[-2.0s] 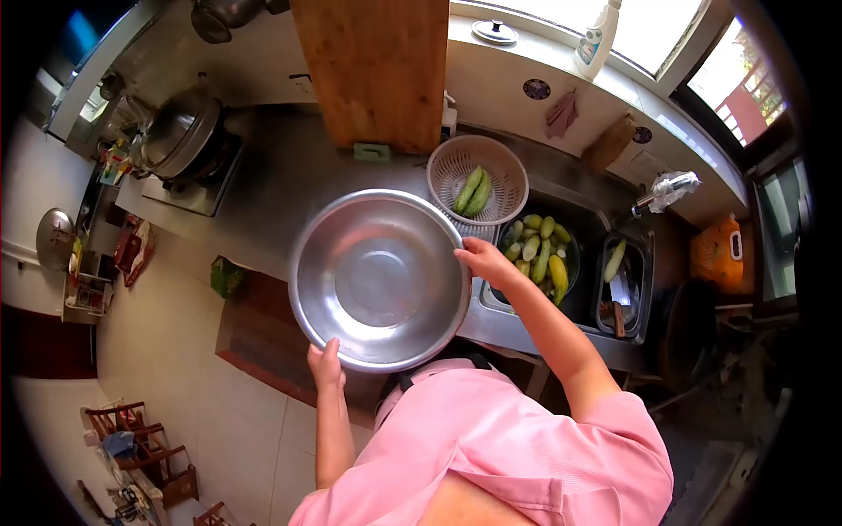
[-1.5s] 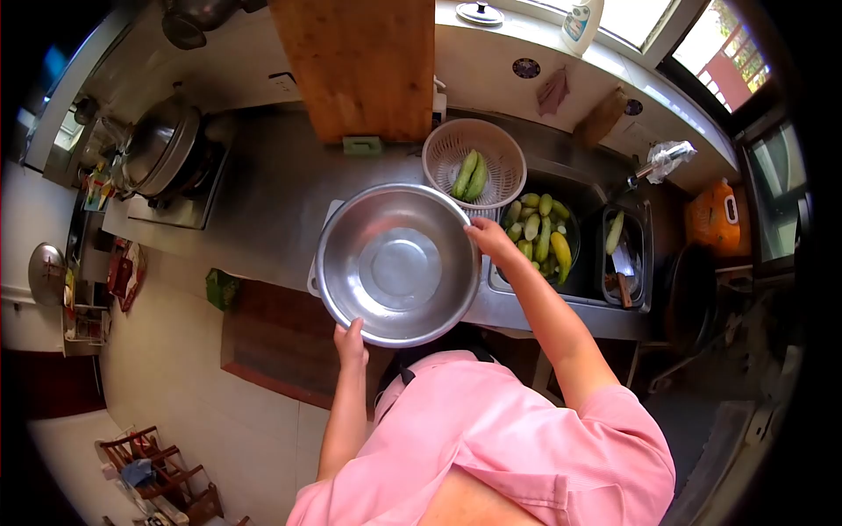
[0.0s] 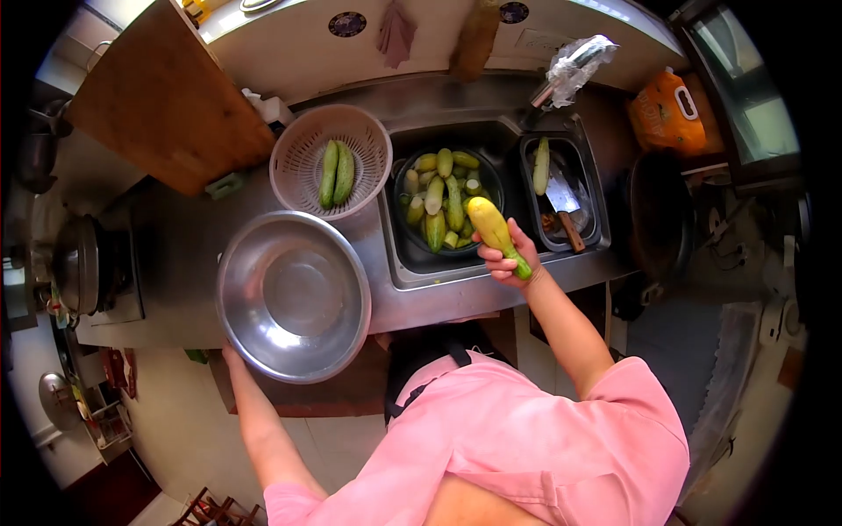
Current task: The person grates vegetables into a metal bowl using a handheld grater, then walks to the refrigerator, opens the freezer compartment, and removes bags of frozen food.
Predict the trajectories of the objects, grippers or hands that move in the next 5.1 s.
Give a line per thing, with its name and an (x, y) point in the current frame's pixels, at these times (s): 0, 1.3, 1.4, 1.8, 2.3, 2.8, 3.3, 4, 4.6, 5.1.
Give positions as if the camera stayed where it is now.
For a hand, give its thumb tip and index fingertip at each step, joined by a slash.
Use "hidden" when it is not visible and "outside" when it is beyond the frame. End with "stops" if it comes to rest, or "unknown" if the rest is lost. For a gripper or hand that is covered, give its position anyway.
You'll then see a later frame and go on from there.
white handheld grater: hidden (269, 363) (282, 349) (302, 324) (302, 313) (287, 319) (282, 318) (286, 318) (295, 312) (297, 317)
yellow cucumber: (496, 235) (386, 259) (392, 258) (390, 280) (324, 301) (285, 265) (300, 319) (289, 259) (295, 246) (295, 246)
left hand: (224, 329)/(233, 328) (280, 378)/(278, 377) (290, 363)/(286, 364) (301, 335)/(300, 335) (301, 330)/(308, 323) (297, 332)/(302, 327) (291, 336)/(299, 333) (297, 335)/(304, 332) stops
right hand: (510, 221)/(478, 237) (397, 285)/(379, 243) (401, 276)/(385, 245) (392, 287)/(382, 276) (324, 316)/(319, 292) (276, 282)/(276, 264) (294, 341)/(278, 318) (282, 283)/(276, 260) (268, 319)/(271, 315) (245, 291)/(244, 285)

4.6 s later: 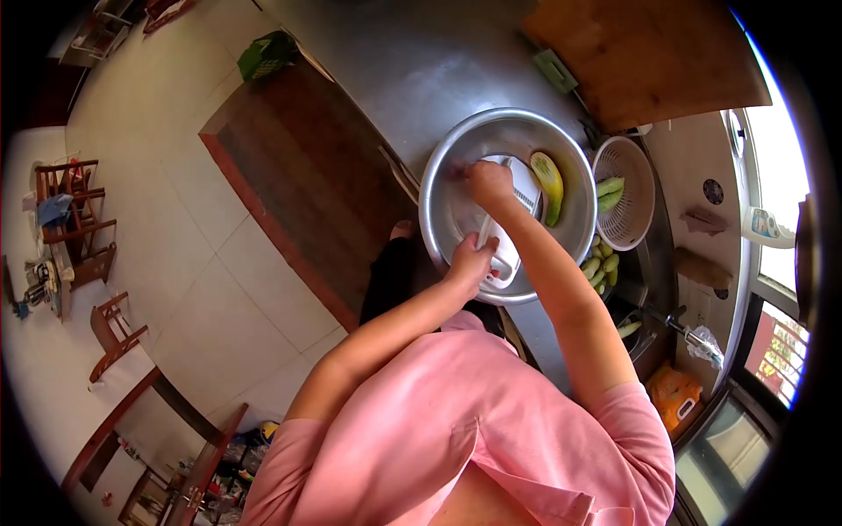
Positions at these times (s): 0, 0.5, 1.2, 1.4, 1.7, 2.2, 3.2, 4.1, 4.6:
yellow cucumber: (549, 184) (549, 184) (549, 184) (549, 184) (549, 184) (549, 184) (547, 176) (530, 215) (527, 195)
right hand: (467, 180)/(468, 178) (501, 148)/(504, 143) (617, 223)/(611, 222) (626, 242)/(620, 243) (638, 239)/(630, 240) (628, 171)/(620, 177) (550, 203)/(565, 189) (534, 239)/(546, 213) (526, 214)/(537, 192)

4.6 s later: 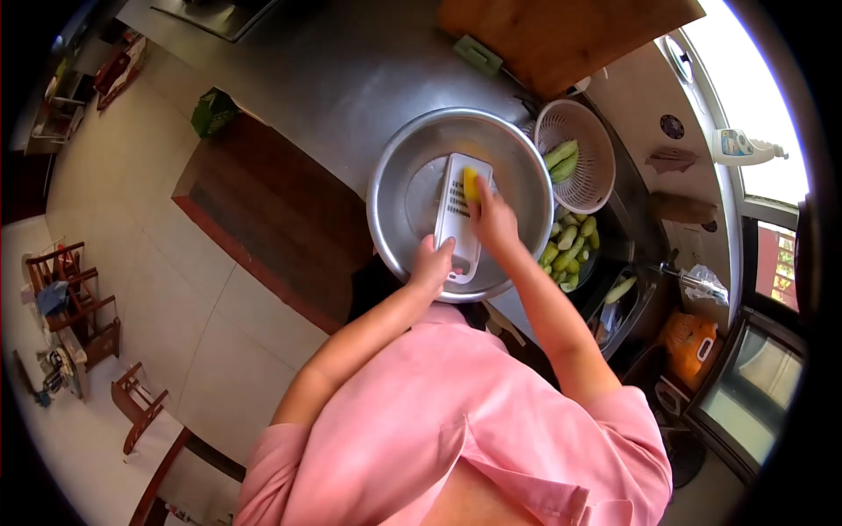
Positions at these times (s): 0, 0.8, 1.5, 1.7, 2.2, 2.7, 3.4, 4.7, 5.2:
yellow cucumber: (472, 187) (472, 194) (491, 175) (483, 213) (474, 188) (467, 206) (463, 225) (473, 225) (467, 206)
right hand: (475, 205)/(481, 181) (476, 210)/(479, 183) (493, 166)/(490, 158) (490, 213)/(483, 202) (476, 204)/(480, 182) (473, 220)/(472, 199) (468, 242)/(466, 218) (481, 240)/(486, 228) (472, 214)/(474, 211)

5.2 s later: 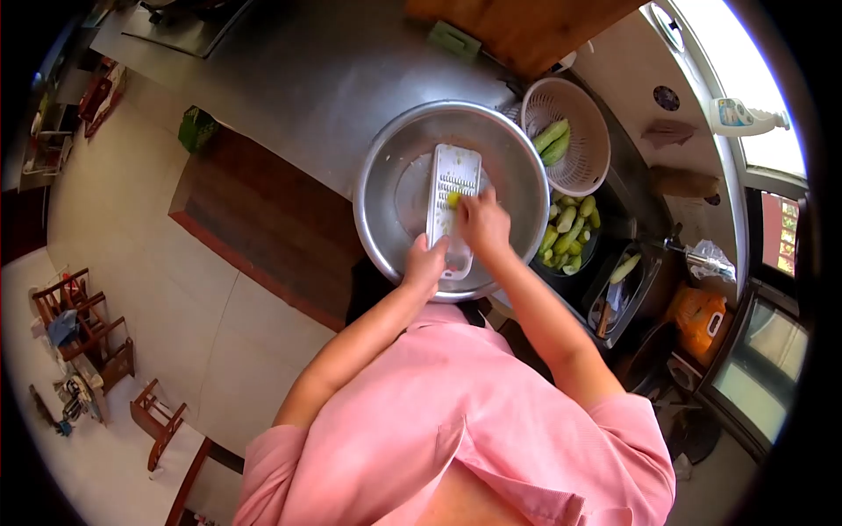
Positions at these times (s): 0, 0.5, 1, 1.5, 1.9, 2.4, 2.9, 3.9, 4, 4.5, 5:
yellow cucumber: (455, 200) (461, 165) (459, 218) (469, 207) (477, 200) (464, 155) hidden hidden hidden (479, 171) (552, 200)
right hand: (462, 207)/(465, 204) (462, 174)/(468, 178) (460, 222)/(469, 226) (459, 166)/(467, 170) (490, 181)/(483, 195) (462, 164)/(467, 166) (453, 203)/(459, 206) (446, 187)/(456, 199) (455, 167)/(463, 181) (471, 177)/(476, 168) (559, 203)/(549, 194)

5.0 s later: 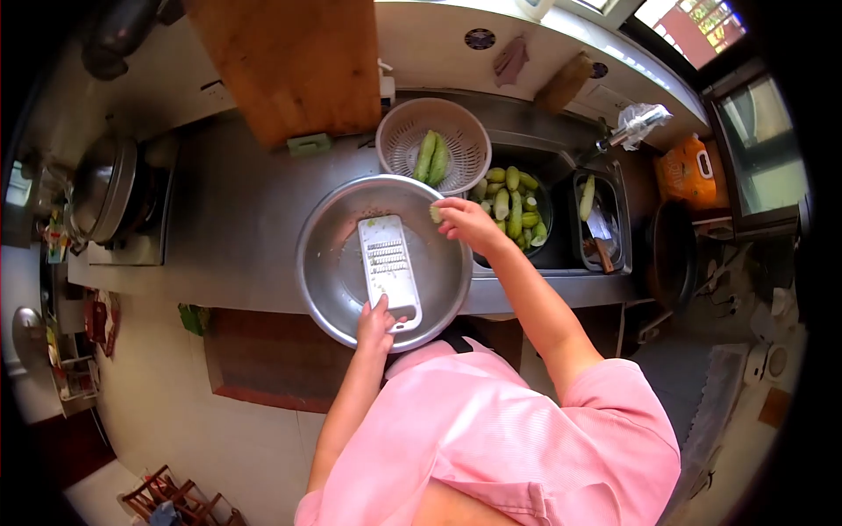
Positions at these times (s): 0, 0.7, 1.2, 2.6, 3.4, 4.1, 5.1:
yellow cucumber: (437, 213) (492, 159) hidden hidden hidden hidden hidden
long curved green cucumber: (514, 214) (514, 214) (514, 208) (459, 219) (424, 274) (461, 251) (441, 176)
right hand: (443, 211)/(433, 209) (512, 163)/(502, 156) (508, 219)/(518, 219) (485, 247)/(485, 194) (443, 278)/(430, 273) (474, 235)/(463, 258) (459, 149)/(438, 164)

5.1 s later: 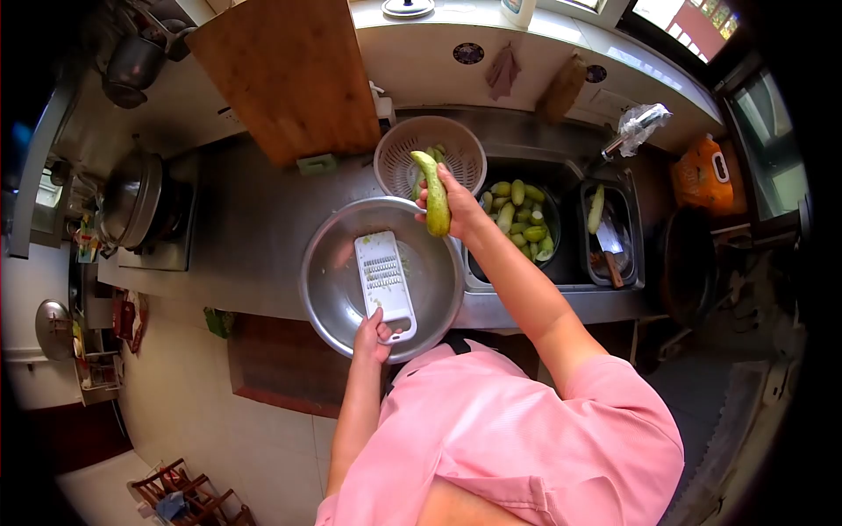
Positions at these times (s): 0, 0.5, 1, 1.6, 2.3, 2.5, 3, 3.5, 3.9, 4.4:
white handheld grater: (384, 285) (385, 285) (387, 284) (368, 339) (383, 290) (386, 281) (387, 287) stops
long curved green cucumber: (435, 193) (425, 170) (418, 158) stops
short thick yellow-green cucumber: (501, 249) (501, 249) (501, 249) (528, 217) (431, 270) (418, 272) (369, 245) (392, 300) (391, 290) (377, 250)
left hand: (379, 309)/(382, 309) (380, 310)/(381, 311) (379, 310)/(380, 310) (356, 367)/(357, 361) (372, 313)/(373, 310) (385, 303)/(385, 302) (390, 307)/(392, 304) (389, 310)/(393, 307) (394, 311)/(397, 308) (386, 311)/(391, 307)
right hand: (442, 167)/(424, 183) (441, 169)/(433, 169) (513, 227)/(514, 213) (538, 205)/(528, 210) (438, 270)/(428, 267) (429, 265)/(416, 278) (378, 265)/(373, 249) (402, 312)/(382, 292) (394, 298)/(387, 287) (378, 262)/(377, 254)

